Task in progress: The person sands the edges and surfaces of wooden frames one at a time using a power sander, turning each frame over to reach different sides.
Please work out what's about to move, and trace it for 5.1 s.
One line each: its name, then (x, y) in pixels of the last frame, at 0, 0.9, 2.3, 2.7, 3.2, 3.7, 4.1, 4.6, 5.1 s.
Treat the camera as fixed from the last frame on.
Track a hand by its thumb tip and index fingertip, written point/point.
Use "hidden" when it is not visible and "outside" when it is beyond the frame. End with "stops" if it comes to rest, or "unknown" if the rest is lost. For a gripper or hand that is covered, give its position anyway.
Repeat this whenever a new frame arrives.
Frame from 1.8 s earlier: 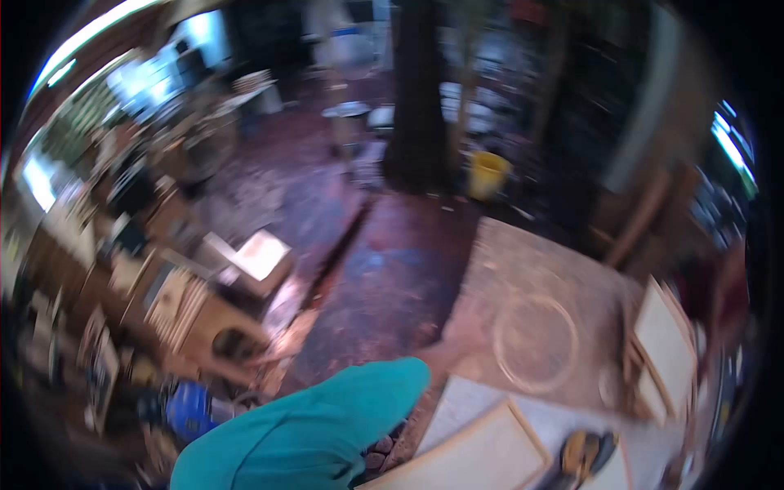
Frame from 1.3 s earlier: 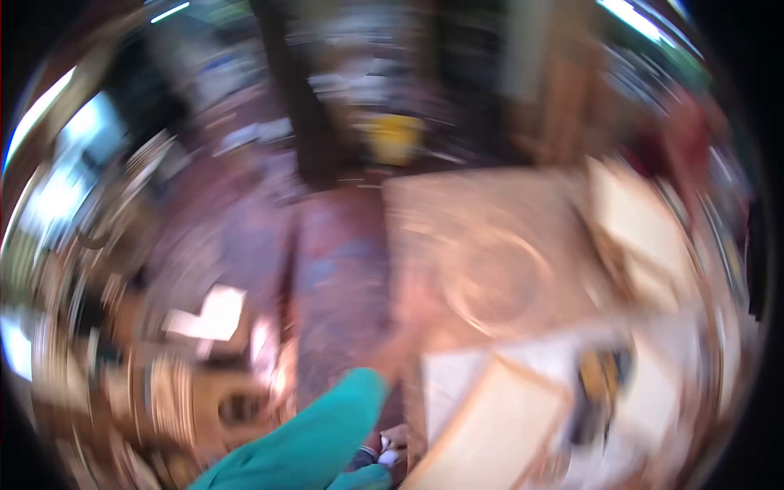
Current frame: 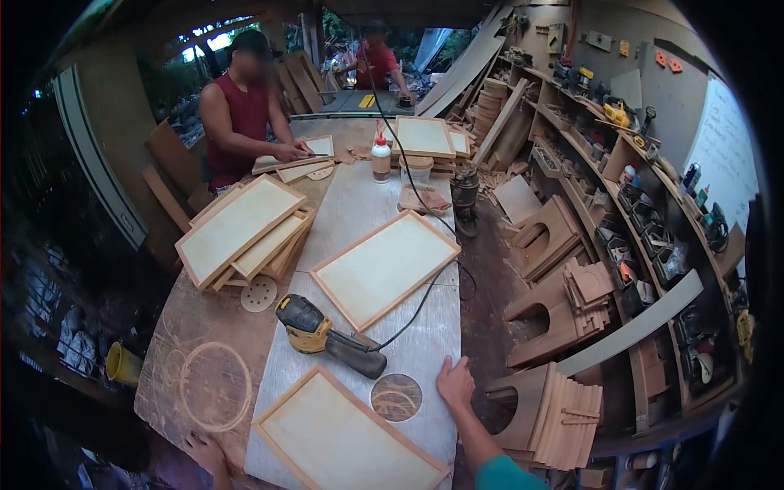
left hand: (200, 436)/(190, 432) (199, 433)/(187, 430) (199, 436)/(188, 432) (199, 436)/(187, 431) (199, 441)/(187, 435) (198, 441)/(185, 437) (199, 440)/(186, 433) (198, 436)/(183, 430) (215, 441)/(196, 430)
right hand: (448, 357)/(459, 364) (449, 357)/(459, 363) (448, 355)/(458, 363) (448, 353)/(457, 360) (449, 358)/(460, 365) (447, 358)/(459, 365) (449, 358)/(462, 361) (445, 356)/(460, 360) (447, 361)/(467, 349)

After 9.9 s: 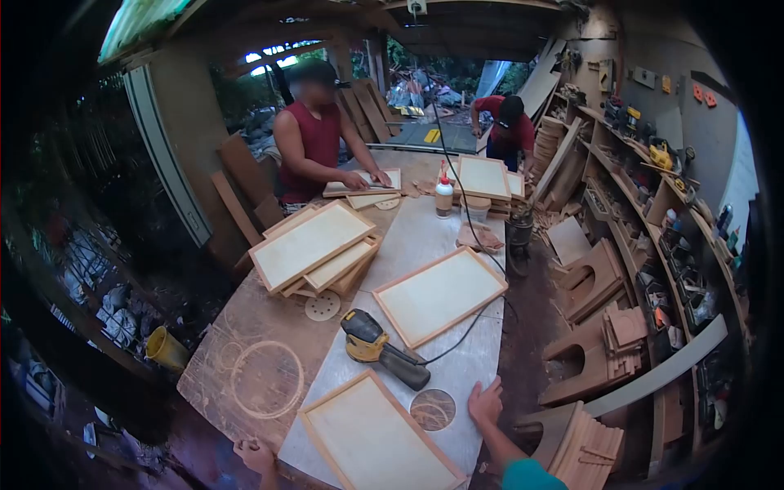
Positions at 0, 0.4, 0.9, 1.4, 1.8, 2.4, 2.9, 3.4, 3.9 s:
wooden frame with pale panel: (377, 439) (377, 439) (377, 439) (377, 439) (378, 446) (383, 447) (379, 455) stops
left hand: (254, 437)/(253, 445) (255, 437)/(252, 438) (258, 436)/(249, 436) (315, 449)/(300, 435) (315, 439)/(304, 424) (311, 420)/(296, 404) (301, 415)/(299, 412) stops
right hand: (478, 380)/(498, 374) (479, 383)/(498, 376) (478, 381)/(499, 375) (478, 381)/(498, 374) (475, 386)/(498, 374) (468, 421)/(476, 403) (441, 475)/(451, 461) (453, 471)/(455, 458) (449, 478)/(451, 467)

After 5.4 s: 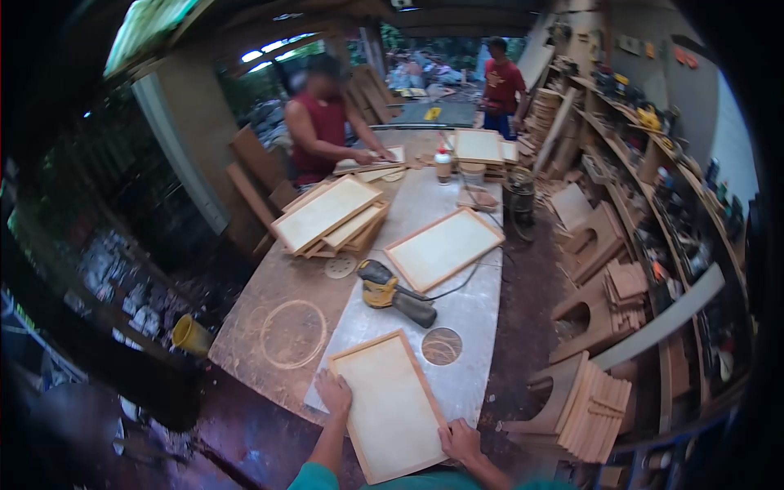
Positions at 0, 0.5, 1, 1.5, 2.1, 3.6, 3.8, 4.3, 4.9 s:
left hand: (340, 374)/(327, 367) (345, 373)/(332, 363) (346, 374)/(332, 364) (344, 374)/(331, 363) (344, 374)/(330, 358) (341, 360)/(331, 345) stops
right hand: (441, 426)/(448, 427) (381, 335)/(391, 338) (367, 289)/(360, 263) (363, 282)/(362, 259) (365, 281)/(364, 260) (365, 279)/(365, 260) (363, 282)/(364, 259) (365, 282)/(363, 262) (367, 274)/(367, 268)

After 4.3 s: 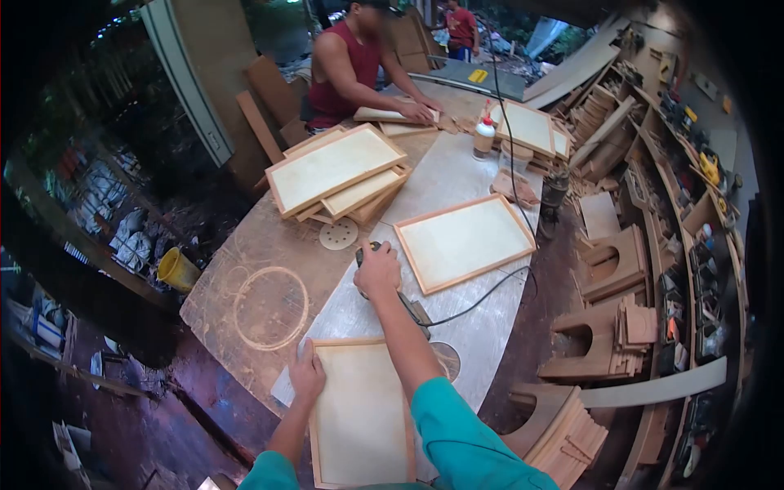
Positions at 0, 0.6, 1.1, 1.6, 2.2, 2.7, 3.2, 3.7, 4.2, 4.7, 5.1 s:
right hand: (363, 270)/(366, 244) (367, 257)/(369, 249) (363, 263)/(373, 240) (375, 255)/(377, 231) (361, 262)/(372, 240) stops

